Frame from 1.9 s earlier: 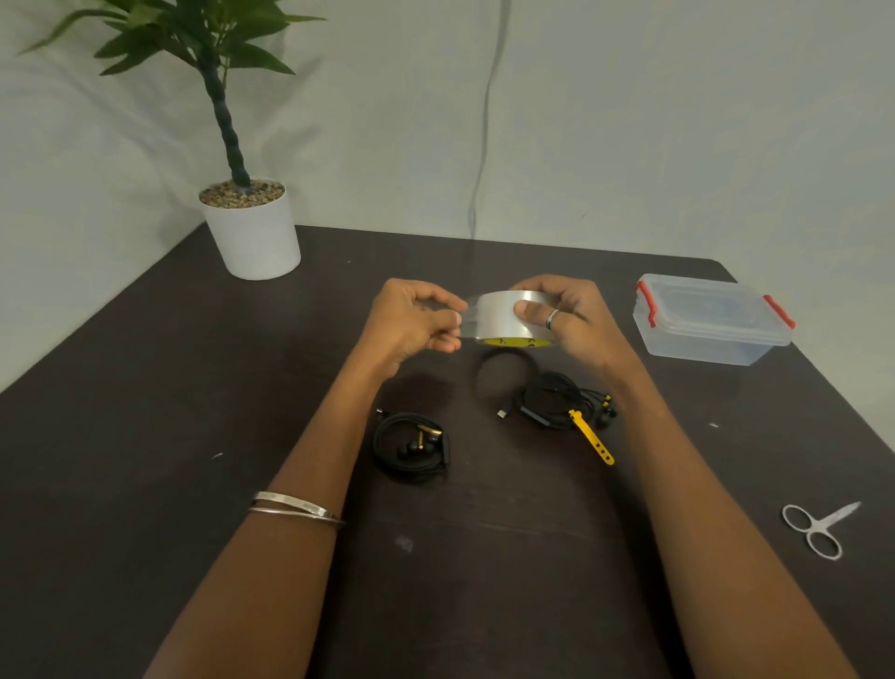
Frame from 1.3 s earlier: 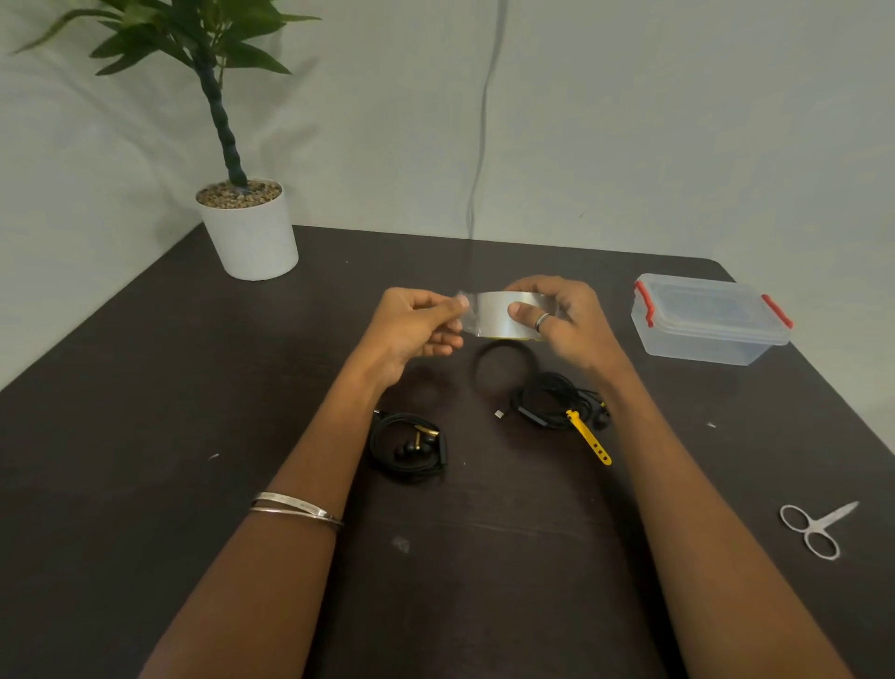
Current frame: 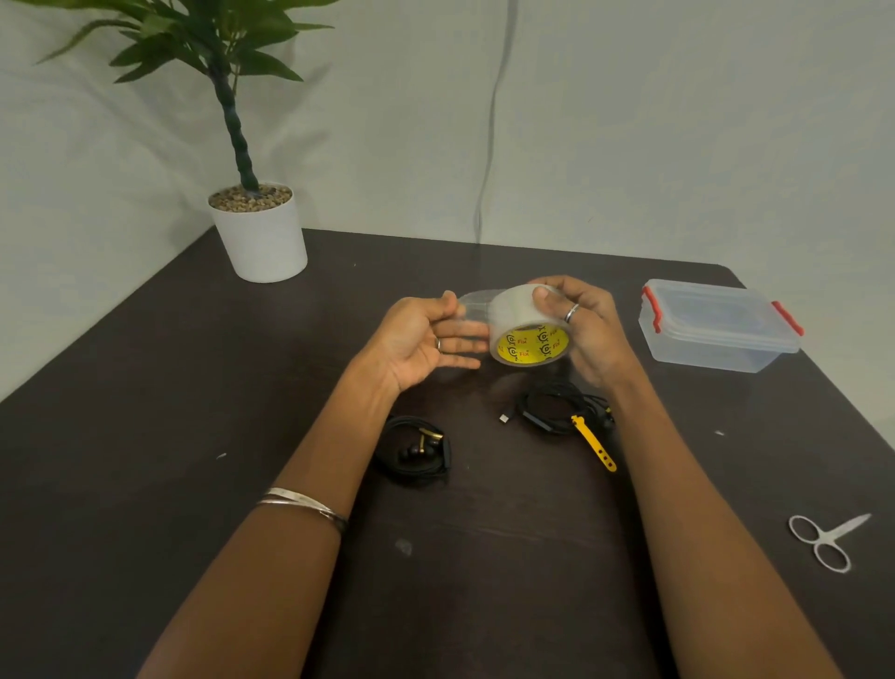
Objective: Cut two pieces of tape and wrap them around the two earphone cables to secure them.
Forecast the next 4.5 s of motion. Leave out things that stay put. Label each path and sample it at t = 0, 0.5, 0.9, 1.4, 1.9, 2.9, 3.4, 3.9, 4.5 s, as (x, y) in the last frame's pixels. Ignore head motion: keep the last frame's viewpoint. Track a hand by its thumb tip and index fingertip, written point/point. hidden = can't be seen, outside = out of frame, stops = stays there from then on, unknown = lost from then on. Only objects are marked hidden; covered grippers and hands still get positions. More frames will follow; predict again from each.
clear tape roll with yellow core: (529, 326) (537, 326) (556, 327) (568, 332) (558, 333) (536, 321) (532, 319) (549, 332) (540, 334)
small silver scissors: (828, 538) (828, 538) (776, 491) (719, 441) (573, 331) (519, 350) (520, 340) (569, 272) (531, 285)
left hand: (459, 301)/(468, 319) (474, 307)/(486, 313) (498, 315)/(509, 317) (507, 323)/(518, 327) (503, 310)/(511, 311) (503, 316)/(489, 295) (504, 316)/(486, 295) (492, 304)/(495, 310) (484, 317)/(484, 319)
right hand: (536, 292)/(524, 292) (588, 302)/(587, 300) (788, 479)/(830, 497) (720, 435)/(727, 431) (553, 311)/(578, 286) (506, 339)/(533, 327) (523, 359)/(541, 334) (549, 299)/(556, 301) (532, 311)/(535, 309)

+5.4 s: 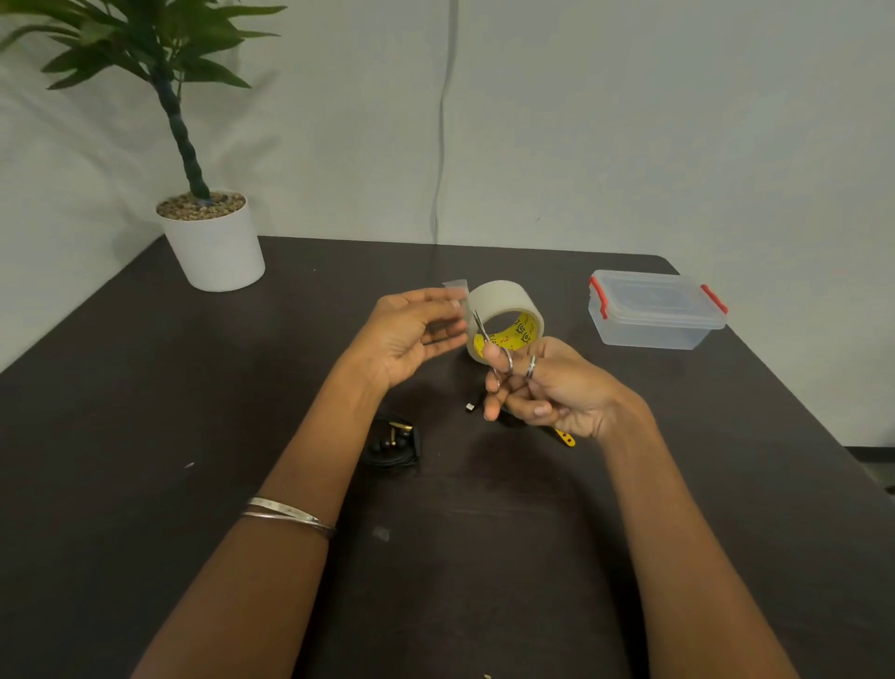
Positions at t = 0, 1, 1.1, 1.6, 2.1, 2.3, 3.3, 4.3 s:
small silver scissors: (485, 337) (483, 338) (482, 338) (476, 341) (481, 341) (478, 344) (462, 344) (463, 337)
left hand: (459, 310)/(467, 300) (462, 285)/(465, 294) (460, 294)/(462, 298) (460, 300)/(469, 298) (465, 289)/(463, 293) (463, 295)/(459, 299) (448, 304)/(454, 300) (445, 302)/(452, 303)
right hand: (483, 348)/(496, 387) (473, 350)/(481, 390) (472, 352)/(482, 390) (469, 353)/(473, 396) (472, 355)/(477, 395) (470, 357)/(475, 397) (454, 356)/(454, 396) (452, 343)/(466, 391)

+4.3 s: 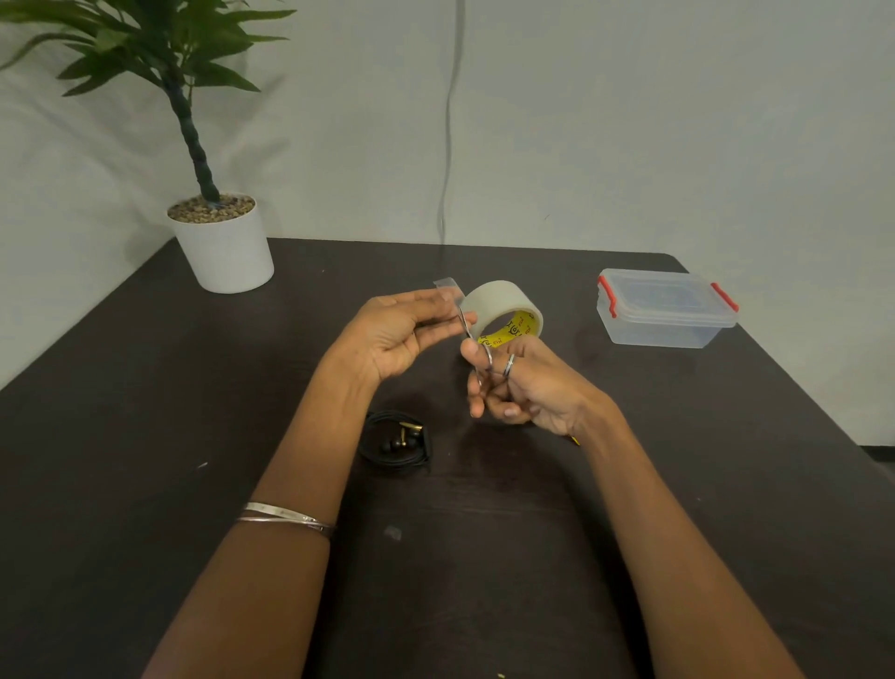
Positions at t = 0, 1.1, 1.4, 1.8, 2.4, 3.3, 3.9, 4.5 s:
small silver scissors: (471, 337) (474, 325) (470, 326) (476, 323) (473, 323) (476, 317) (477, 309) (607, 333)
right hand: (460, 343)/(474, 391) (468, 323)/(478, 377) (463, 334)/(480, 377) (470, 321)/(481, 373) (467, 327)/(479, 372) (470, 317)/(480, 366) (483, 302)/(474, 362) (587, 358)/(629, 366)

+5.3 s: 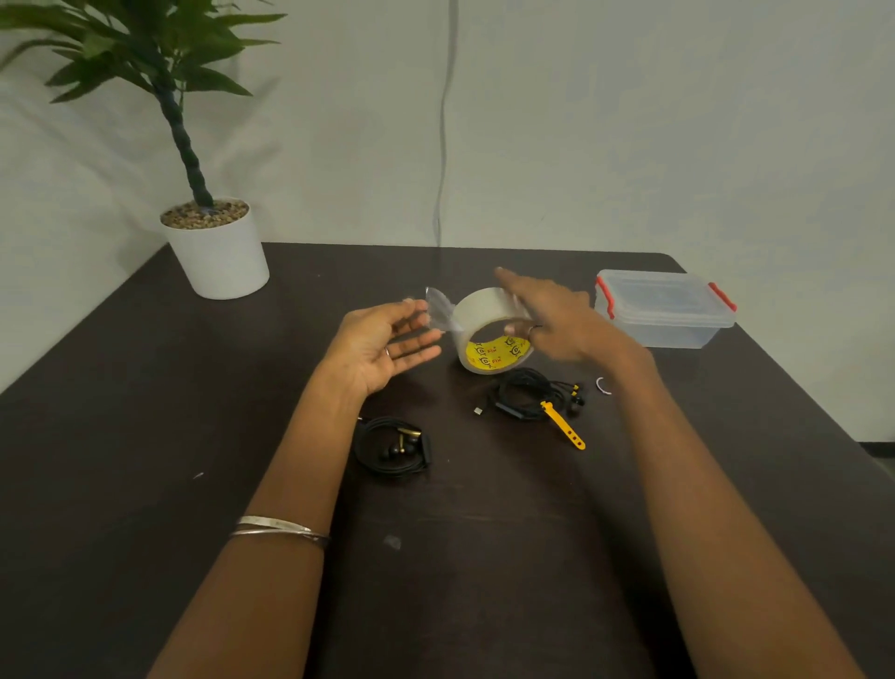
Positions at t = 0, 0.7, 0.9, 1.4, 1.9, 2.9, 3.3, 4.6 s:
clear tape roll with yellow core: (492, 330) (532, 330) stops
coiled black earphones without yellow tie: (392, 447) (392, 447) (392, 447) (392, 447) (396, 449) (402, 427) (404, 428) (443, 377)
small piece of clear tape: hidden (407, 311) (434, 334) (414, 369) (417, 385) (408, 391) (405, 379) (477, 344)
left hand: (421, 306)/(430, 311) (415, 312)/(418, 309) (436, 344)/(443, 335) (409, 389)/(416, 363) (385, 422)/(386, 383) (390, 409)/(370, 366) (393, 406)/(374, 354) (425, 375)/(411, 355)
right hand: (508, 328)/(498, 267) (549, 344)/(543, 308) (487, 341)/(487, 326) (413, 369)/(430, 348) (422, 385)/(424, 364) (407, 405)/(424, 342) (405, 382)/(416, 341) (455, 363)/(544, 314)

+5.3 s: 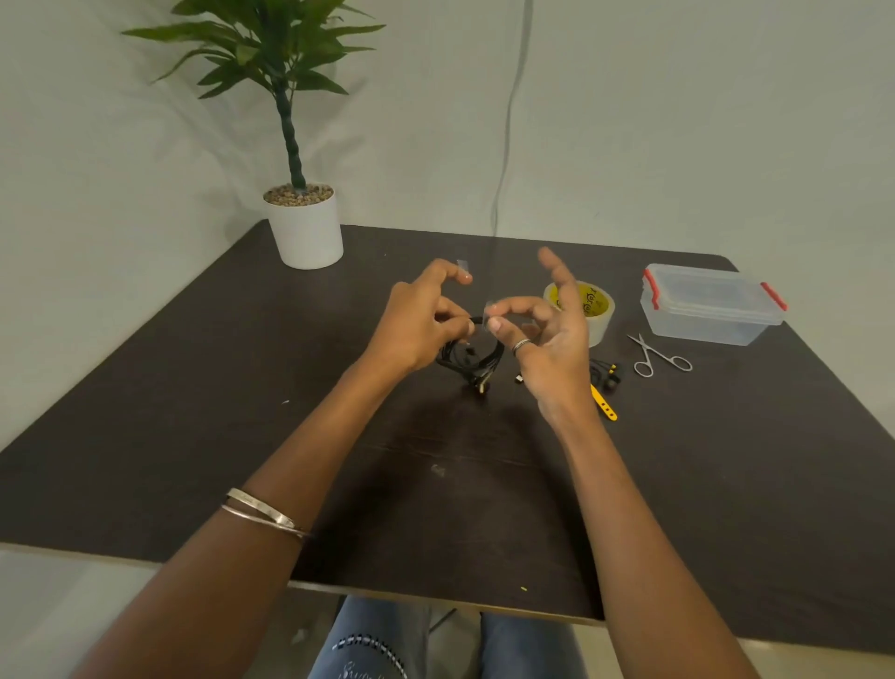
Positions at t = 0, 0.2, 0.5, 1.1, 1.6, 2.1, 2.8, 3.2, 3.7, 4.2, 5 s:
coiled black earphones without yellow tie: (471, 354) (475, 354) (473, 358) (479, 356) (482, 357) (481, 358) (489, 356) (487, 362) (487, 366) (486, 375) (488, 375)
small piece of clear tape: (488, 312) (489, 315) (485, 318) (486, 315) (483, 313) (481, 316) (486, 328) (485, 332) (481, 338) (478, 340) (496, 349)
left hand: (472, 324)/(467, 281) (478, 324)/(476, 274) (482, 328)/(478, 268) (476, 327)/(470, 274) (480, 327)/(454, 294) (473, 326)/(455, 293) (476, 331)/(492, 278) (473, 332)/(465, 289) (478, 342)/(469, 313) (475, 349)/(469, 337) (489, 351)/(486, 303)
right hand: (485, 318)/(541, 254) (485, 323)/(539, 258) (485, 325)/(539, 259) (487, 325)/(546, 271) (490, 326)/(538, 281) (486, 327)/(526, 273) (497, 347)/(514, 271) (498, 332)/(541, 265) (485, 345)/(523, 265) (482, 344)/(526, 263) (501, 345)/(542, 309)

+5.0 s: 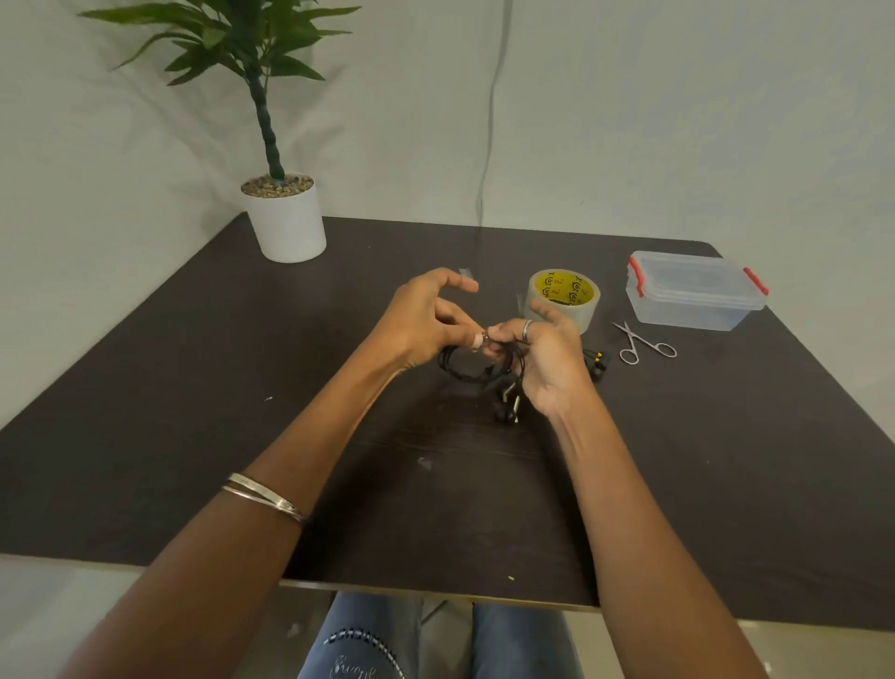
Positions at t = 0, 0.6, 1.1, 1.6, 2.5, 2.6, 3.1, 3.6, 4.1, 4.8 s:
clear tape roll with yellow core: (564, 300) (564, 300) (564, 300) (564, 300) (564, 300) (564, 300) (564, 300) (560, 296) (541, 287) (509, 277)
coiled black earphones without yellow tie: (478, 364) (430, 346) (412, 373) (434, 366) stops
small piece of clear tape: (485, 337) (418, 322) hidden hidden hidden hidden hidden hidden hidden hidden
left hand: (479, 340)/(475, 292) (415, 323)/(401, 310) (382, 355)/(368, 341) (417, 290)/(416, 312) (477, 319)/(499, 315) (475, 318)/(494, 309) (470, 316)/(481, 297) (534, 315)/(516, 301) (496, 293)/(504, 290) (473, 271)/(480, 277)
right hand: (490, 334)/(530, 297) (460, 345)/(497, 290) (462, 334)/(470, 306) (597, 261)/(589, 295) (506, 308)/(505, 290) (511, 300)/(503, 284) (634, 311)/(625, 307) (560, 322)/(554, 302) (556, 280)/(534, 269) (530, 259)/(506, 257)

